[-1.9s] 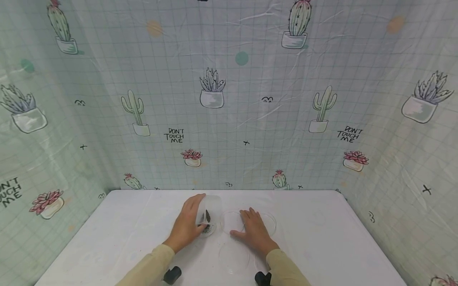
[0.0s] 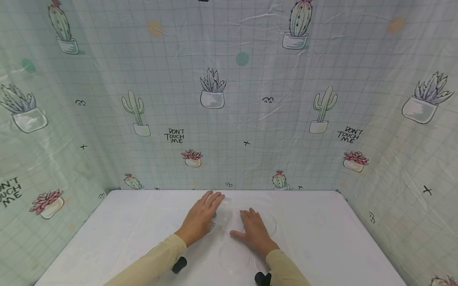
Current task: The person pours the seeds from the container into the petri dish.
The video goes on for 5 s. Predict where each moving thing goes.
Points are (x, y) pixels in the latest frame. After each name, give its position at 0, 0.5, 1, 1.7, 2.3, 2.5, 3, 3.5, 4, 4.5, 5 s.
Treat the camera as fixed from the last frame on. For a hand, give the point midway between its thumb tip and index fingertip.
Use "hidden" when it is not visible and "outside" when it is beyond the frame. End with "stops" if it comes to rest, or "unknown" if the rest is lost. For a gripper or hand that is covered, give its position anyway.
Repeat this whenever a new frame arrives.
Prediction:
translucent plastic seed container: (220, 211) (223, 211) (226, 212) (228, 212) (229, 212) (229, 213) (228, 212) (225, 211) (219, 209) (213, 208) (208, 207)

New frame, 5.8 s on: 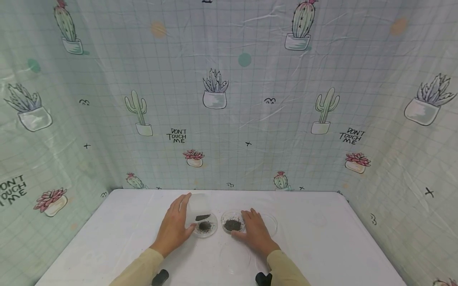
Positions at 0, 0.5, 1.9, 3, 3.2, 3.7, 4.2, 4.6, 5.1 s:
translucent plastic seed container: (198, 208) (190, 209) (176, 217) (173, 222) stops
left hand: (191, 210) (184, 210) (169, 217) (183, 216) (190, 218) (206, 222) (218, 233) (225, 241) (231, 251)

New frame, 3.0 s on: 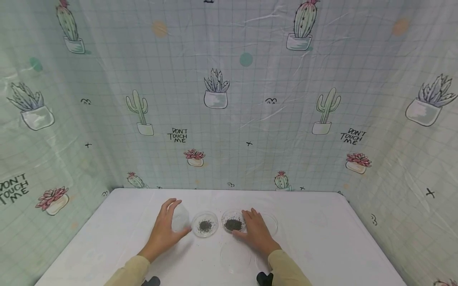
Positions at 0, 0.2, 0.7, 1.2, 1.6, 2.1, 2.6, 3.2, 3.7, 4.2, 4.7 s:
clear round petri dish lid: (235, 257) (235, 257) (235, 257) (235, 257) (235, 257) (235, 257) (235, 257) (232, 256) (230, 245) (230, 230) (234, 226)
left hand: (184, 215) (191, 217) (207, 222) (219, 232) (225, 241) (232, 250) (236, 257) (234, 256) (231, 244) (231, 230) (235, 226)

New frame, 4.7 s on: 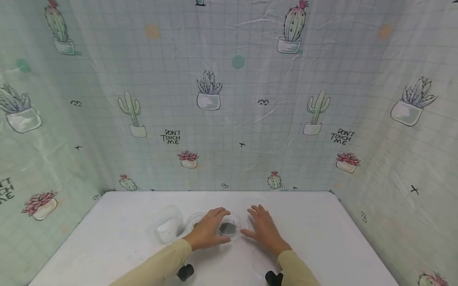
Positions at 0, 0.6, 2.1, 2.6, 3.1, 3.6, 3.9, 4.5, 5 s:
left hand: (228, 227) (231, 226) (229, 224) (220, 220) (209, 219) (201, 218) (195, 218) (188, 218) (183, 218)

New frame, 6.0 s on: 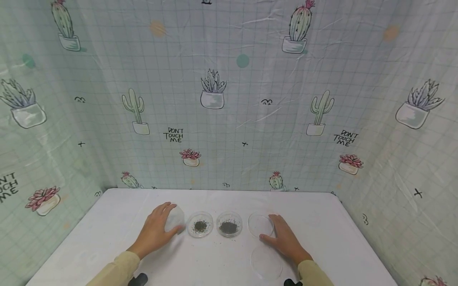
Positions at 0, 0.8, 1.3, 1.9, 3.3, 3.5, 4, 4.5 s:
translucent plastic seed container: (170, 220) (170, 220) (171, 220) (171, 219) (176, 211) (178, 210) (182, 210) (187, 209)
left hand: (177, 216) (168, 217) (166, 218) (162, 222) (169, 213) (171, 213) (175, 213) (181, 212)

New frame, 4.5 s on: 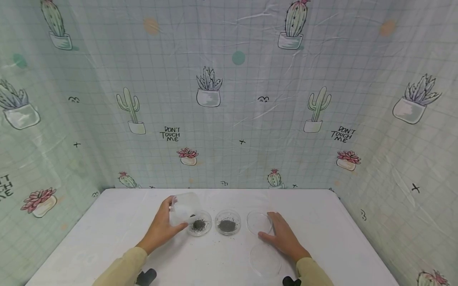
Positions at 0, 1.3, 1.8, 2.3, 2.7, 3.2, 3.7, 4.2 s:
translucent plastic seed container: (185, 209) (194, 207) (201, 207) (205, 207) (208, 207) (210, 207) (215, 207) (221, 208)
left hand: (179, 211) (188, 209) (195, 208) (199, 208) (202, 208) (206, 208) (210, 208) (215, 208)

